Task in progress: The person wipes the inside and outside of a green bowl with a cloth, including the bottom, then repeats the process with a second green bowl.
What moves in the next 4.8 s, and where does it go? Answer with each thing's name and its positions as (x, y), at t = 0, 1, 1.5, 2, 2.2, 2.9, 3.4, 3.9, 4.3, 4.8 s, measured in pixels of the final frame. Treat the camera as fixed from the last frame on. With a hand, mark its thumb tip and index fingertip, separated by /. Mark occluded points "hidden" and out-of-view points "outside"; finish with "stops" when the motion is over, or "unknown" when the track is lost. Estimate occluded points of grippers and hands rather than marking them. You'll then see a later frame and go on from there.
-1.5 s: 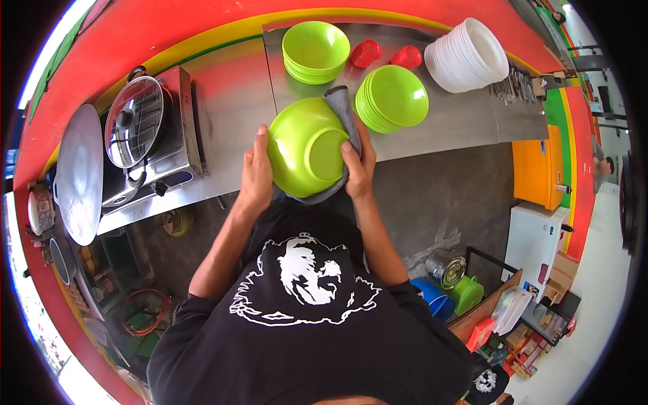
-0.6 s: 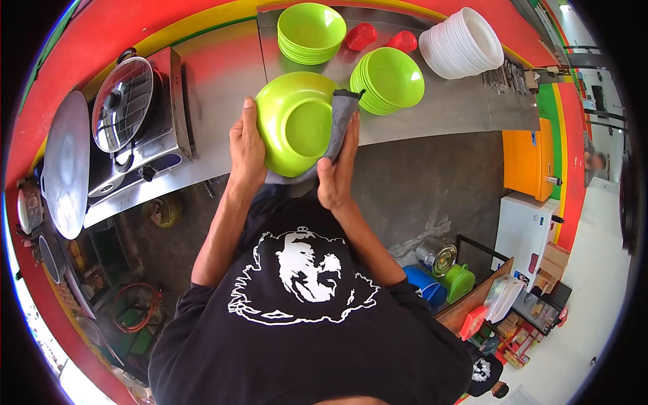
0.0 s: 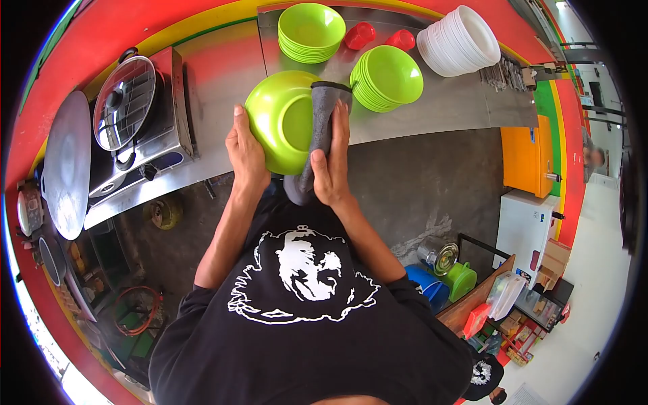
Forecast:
green plastic bowl: (287, 122) (303, 130) (312, 134) (361, 103) (385, 97) (408, 72) (403, 71) (402, 72) (400, 66) (400, 66)
gray cloth: (321, 127) (278, 102) (323, 104) (412, 118) (431, 115) (439, 89) (430, 83) (432, 92) (428, 102) (415, 113)
left hand: (237, 107)/(268, 105) (248, 97)/(275, 108) (284, 118)/(267, 142) (329, 89)/(330, 62) (356, 76)/(358, 57) (384, 57)/(383, 44) (380, 61)/(378, 45) (380, 67)/(372, 51) (373, 62)/(364, 53) (345, 61)/(342, 55)
right hand: (315, 152)/(335, 109) (273, 135)/(268, 102) (355, 96)/(321, 99) (401, 120)/(399, 111) (423, 113)/(418, 108) (434, 84)/(429, 85) (427, 79)/(423, 80) (433, 83)/(429, 83) (433, 93)/(430, 92) (426, 104)/(429, 104)

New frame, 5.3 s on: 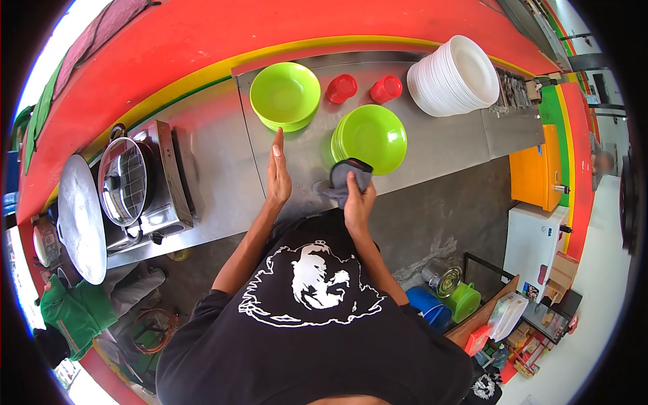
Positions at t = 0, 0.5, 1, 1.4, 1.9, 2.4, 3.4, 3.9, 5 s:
green plastic bowl: (285, 93) (285, 93) (285, 92) (286, 97) (267, 145) (273, 164) (318, 218) (326, 226) (339, 237)
gray cloth: (346, 177) (310, 146) (306, 136) (312, 132) (321, 173) (361, 171) (342, 241) (345, 248) (349, 260)
left hand: (283, 146)/(285, 130) (247, 118)/(249, 104) (247, 92)/(247, 80) (246, 107)/(244, 90) (222, 149)/(239, 135) (232, 167)/(246, 150) (296, 238)/(303, 227) (301, 246)/(312, 233) (318, 255)/(321, 240)
right hand: (352, 172)/(348, 169) (325, 121)/(319, 122) (322, 94)/(317, 95) (327, 102)/(326, 98) (330, 168)/(327, 163) (412, 174)/(385, 145) (333, 296)/(319, 259) (344, 301)/(335, 264) (350, 307)/(345, 276)

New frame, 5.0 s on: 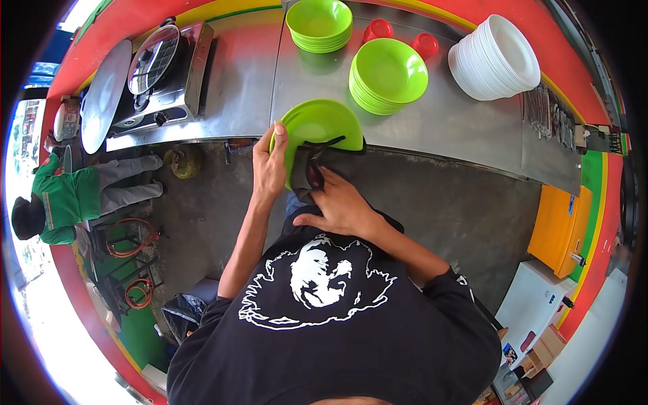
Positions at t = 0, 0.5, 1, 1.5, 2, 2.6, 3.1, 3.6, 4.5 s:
green plastic bowl: (318, 138) (316, 132) (325, 119) (294, 105) (273, 93) (308, 85) (316, 64) (283, 79) (277, 86)
gray cloth: (319, 165) (339, 169) (340, 159) (299, 140) (280, 125) (297, 116) (319, 97) (298, 104) (290, 121)
left hand: (279, 124)/(294, 124) (282, 120)/(302, 123) (286, 109)/(307, 113) (249, 89)/(275, 97) (245, 85)/(265, 78) (283, 71)/(301, 68) (293, 61)/(309, 54) (262, 73)/(281, 68) (246, 79)/(269, 72)
right hand: (297, 223)/(310, 190) (290, 223)/(305, 198) (291, 207)/(299, 182) (248, 191)/(263, 167) (266, 158)/(266, 144) (252, 157)/(271, 133) (297, 130)/(297, 117) (283, 132)/(281, 119) (262, 146)/(259, 129)

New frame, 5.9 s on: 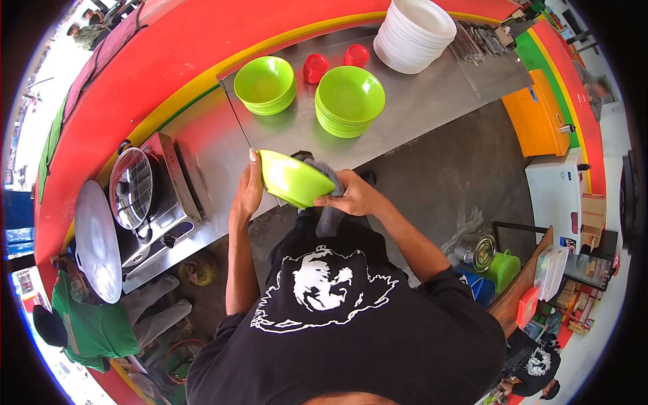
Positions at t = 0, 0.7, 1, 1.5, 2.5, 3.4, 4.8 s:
green plastic bowl: (295, 179) (304, 204) (272, 170) (275, 172) (283, 162) (294, 168) (272, 154)
gray cloth: (330, 187) (298, 160) (290, 150) (292, 149) (300, 128) (319, 145) (306, 163)
left hand: (253, 151)/(269, 170) (273, 163)/(282, 156) (230, 148)/(258, 149) (236, 138)/(261, 141) (238, 131)/(266, 140) (257, 147)/(282, 162) (224, 160)/(248, 149)
right hand: (316, 206)/(308, 190) (293, 208)/(279, 180) (295, 212)/(287, 168) (304, 166)/(292, 135) (304, 156)/(307, 115) (323, 153)/(314, 120) (288, 178)/(327, 133)

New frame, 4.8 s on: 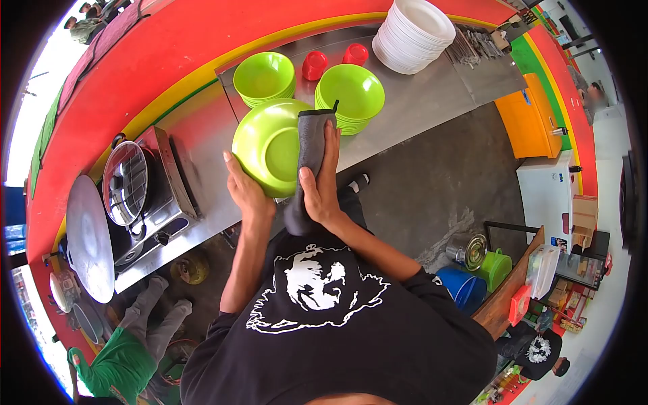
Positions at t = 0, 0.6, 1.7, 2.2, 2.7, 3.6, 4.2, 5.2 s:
green plastic bowl: (276, 147) (265, 172) (338, 175) (354, 118) (356, 95) (353, 91) stops
gray cloth: (311, 157) (284, 171) (359, 146) (407, 115) (398, 89) (398, 96) (358, 150) (290, 87)
left hand: (227, 152)/(251, 142) (237, 169)/(264, 162) (307, 159)/(307, 157) (326, 107)/(323, 91) (335, 83)/(328, 68) (326, 82)/(319, 72) (274, 113)/(271, 104) (235, 79)/(231, 76)
right hand: (293, 172)/(333, 128) (276, 176)/(271, 144) (375, 149)/(357, 151) (399, 115)/(395, 116) (392, 87)/(392, 93) (394, 90)/(394, 92) (375, 135)/(377, 133) (290, 66)/(290, 65)

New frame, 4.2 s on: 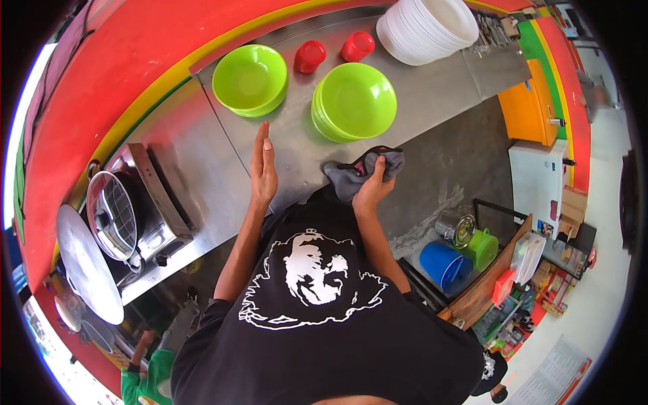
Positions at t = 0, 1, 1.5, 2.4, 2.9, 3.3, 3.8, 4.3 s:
green plastic bowl: (249, 77) (249, 78) (251, 80) (243, 162) (243, 170) (268, 169) (275, 178) (270, 185)
gray cloth: (362, 172) (284, 96) (283, 93) (299, 135) (259, 188) (269, 202) (268, 202) (273, 208)
left hand: (268, 142)/(262, 123) (214, 91)/(209, 82) (224, 89)/(208, 80) (195, 174)/(214, 159) (199, 186)/(217, 172) (214, 183)/(233, 168) (228, 186)/(244, 179) (226, 192)/(236, 180)
right hand: (383, 157)/(384, 152) (283, 71)/(282, 65) (279, 76)/(287, 63) (284, 169)/(284, 146) (247, 228)/(246, 188) (245, 235)/(239, 195) (254, 243)/(254, 218) (260, 268)/(261, 214)

